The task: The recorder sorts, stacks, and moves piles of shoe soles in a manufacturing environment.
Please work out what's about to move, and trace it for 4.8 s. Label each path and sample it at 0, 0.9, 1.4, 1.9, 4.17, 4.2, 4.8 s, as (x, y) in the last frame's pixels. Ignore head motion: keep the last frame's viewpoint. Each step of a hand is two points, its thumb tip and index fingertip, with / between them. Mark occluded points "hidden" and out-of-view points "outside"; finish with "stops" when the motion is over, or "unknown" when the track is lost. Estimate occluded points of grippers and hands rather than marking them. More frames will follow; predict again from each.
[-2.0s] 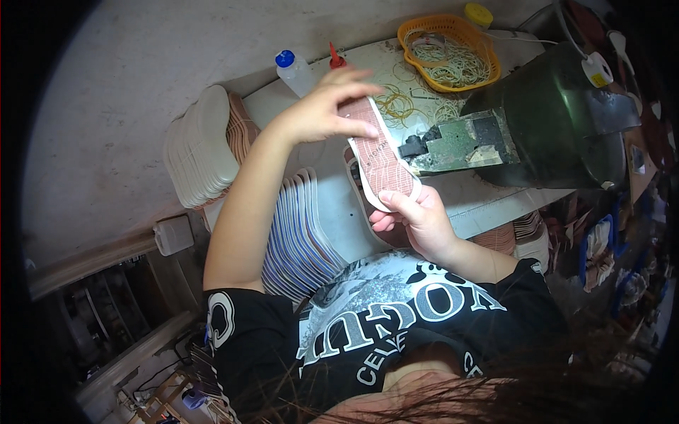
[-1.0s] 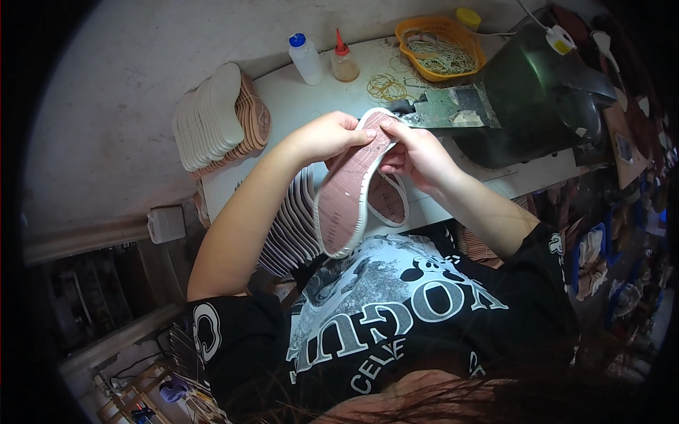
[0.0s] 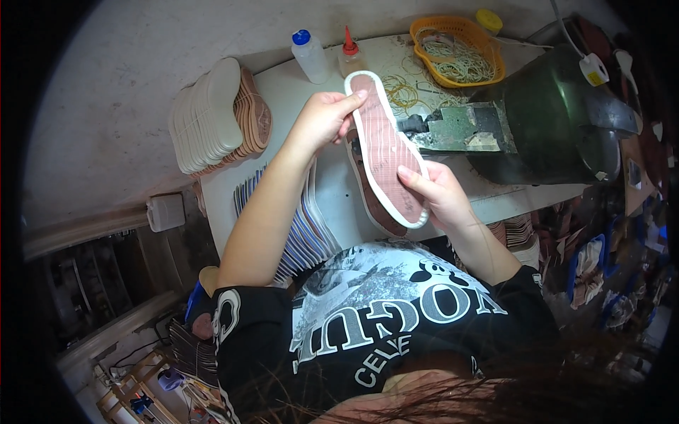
pink insole with white edging: (383, 152) (359, 194) (382, 187) (407, 155) (355, 196) stops
pink insole with white edging: hidden hidden hidden hidden (386, 158) (388, 159) (389, 143)
left hand: (365, 93)/(356, 118) (356, 195)/(361, 204) (352, 159)/(363, 156) (387, 99)/(367, 111) (379, 120)/(366, 114) (377, 118)/(361, 112) (386, 100)/(371, 101)
right hand: (404, 172)/(389, 171) (376, 214)/(387, 208) (438, 186)/(424, 175) (425, 177)/(413, 175) (404, 189)/(392, 185) (407, 185)/(394, 180) (399, 201)/(388, 203)

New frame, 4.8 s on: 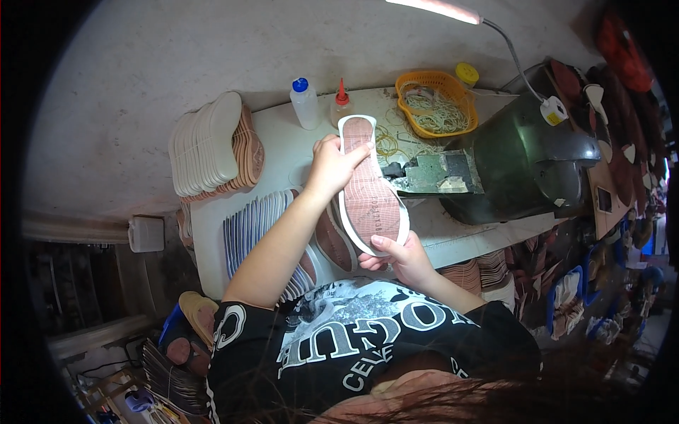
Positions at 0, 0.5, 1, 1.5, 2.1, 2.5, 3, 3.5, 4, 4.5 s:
pink insole with white edging: (368, 188) (355, 191) (346, 184) (332, 187) (384, 211) (373, 201) (374, 187) (370, 178) (349, 185) (314, 217)
left hand: (367, 148)/(353, 149) (362, 191)/(364, 166) (360, 176)/(352, 166) (352, 179)/(339, 176) (376, 186)/(363, 216) (368, 180)/(356, 190) (365, 152)/(355, 164) (367, 174)/(377, 148) (355, 186)/(349, 171) (362, 188)/(351, 193)
right hand: (375, 240)/(365, 242) (366, 212)/(354, 217) (375, 195)/(357, 203) (376, 186)/(361, 191) (380, 231)/(373, 225) (372, 206)/(363, 205) (372, 241)/(362, 245) (374, 202)/(360, 208) (374, 191)/(355, 203) (375, 184)/(357, 194)

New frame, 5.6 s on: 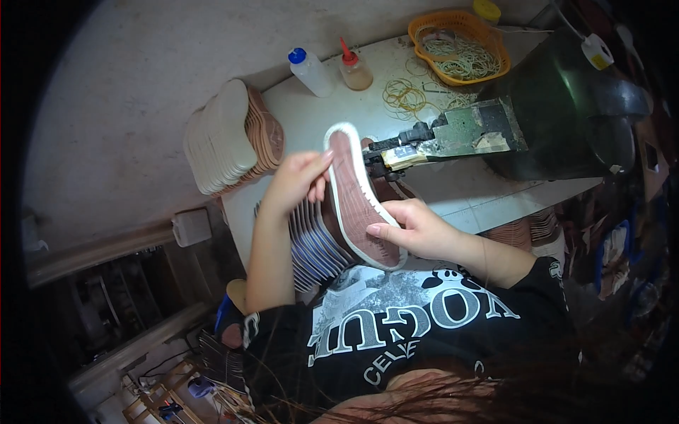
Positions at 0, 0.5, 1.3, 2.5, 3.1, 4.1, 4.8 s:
pink insole with white edging: (336, 223) (336, 223) (348, 200) (382, 199) (374, 178) (392, 150) (367, 145)
left hand: (329, 154)/(328, 177) (326, 223)/(315, 199) (337, 213)/(316, 198) (392, 209)/(365, 179) (367, 142)/(350, 123) (375, 90)/(352, 90) (388, 142)/(374, 126)
right hand: (372, 233)/(367, 223) (356, 234)/(352, 220) (363, 236)/(345, 213) (404, 226)/(406, 231) (403, 227)/(395, 223) (409, 193)/(397, 197) (406, 169)/(385, 176)

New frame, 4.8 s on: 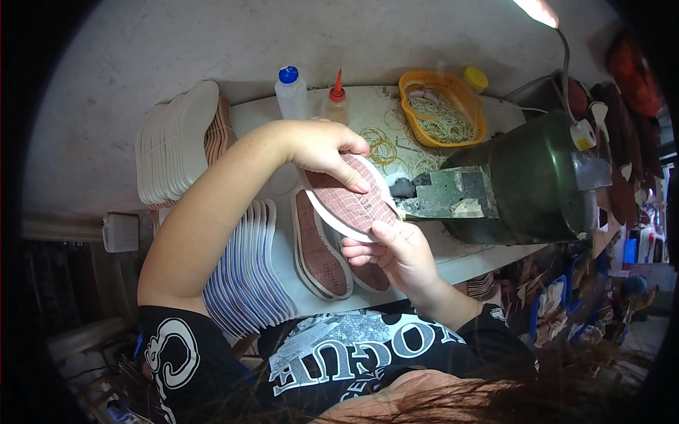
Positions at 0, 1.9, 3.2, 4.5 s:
pink insole with white edging: (342, 191) (369, 240) (355, 190) (325, 262)
left hand: (364, 193)/(349, 173) (364, 205)/(353, 224) (362, 190)/(345, 168) (357, 207)/(339, 229)
right hand: (381, 224)/(354, 228) (370, 293)/(362, 290) (370, 223)/(347, 218) (376, 210)/(359, 215)

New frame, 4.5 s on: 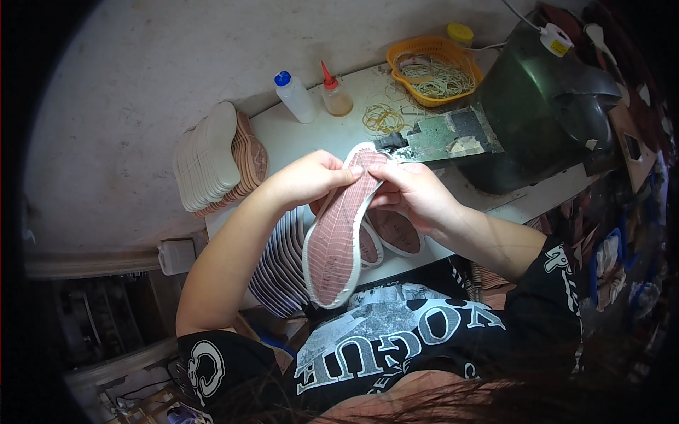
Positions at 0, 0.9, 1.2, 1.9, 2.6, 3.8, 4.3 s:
pink insole with white edging: (342, 223) (353, 190) (333, 194) (345, 205) (356, 199) (367, 205) (376, 174)
left hand: (362, 169)/(352, 193) (360, 135)/(366, 152) (330, 190)/(334, 171) (352, 210)/(344, 208) (358, 204)/(350, 198) (343, 161)/(351, 167) (351, 129)/(339, 151)
right hand: (376, 166)/(364, 175) (355, 235)/(345, 235) (355, 207)/(367, 202) (399, 168)/(409, 162) (383, 196)/(396, 192) (396, 241)/(383, 235) (404, 186)/(390, 187)

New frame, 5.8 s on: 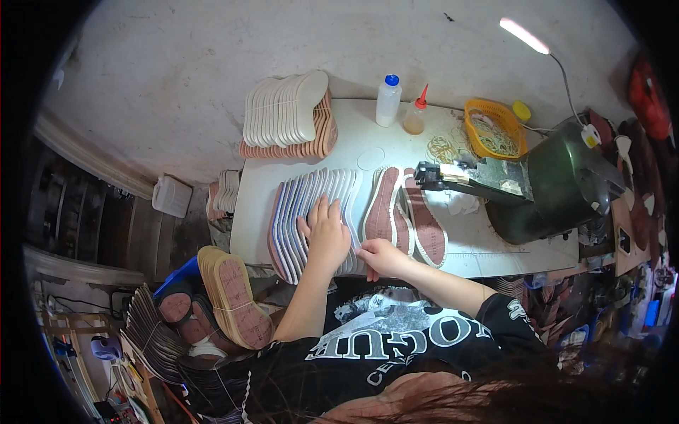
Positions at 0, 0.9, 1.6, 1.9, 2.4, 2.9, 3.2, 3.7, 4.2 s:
pink insole with white edging: (354, 217) (402, 220) (401, 183) (428, 182) (433, 176) (426, 160) (416, 158) (408, 200) (438, 201)
left hand: (340, 227)/(335, 203) (400, 204)/(407, 200) (406, 153)/(398, 143) (435, 151)/(421, 147) (436, 142)/(415, 142) (440, 160)/(438, 150) (436, 160)/(422, 152) (434, 171)/(410, 182) (442, 178)/(420, 187)
right hand: (356, 254)/(360, 262) (417, 235)/(393, 236) (425, 227)/(415, 222) (448, 212)/(438, 206) (439, 216)/(427, 218) (442, 176)/(426, 181) (448, 172)/(428, 179) (452, 180)/(440, 182) (449, 189)/(437, 192)

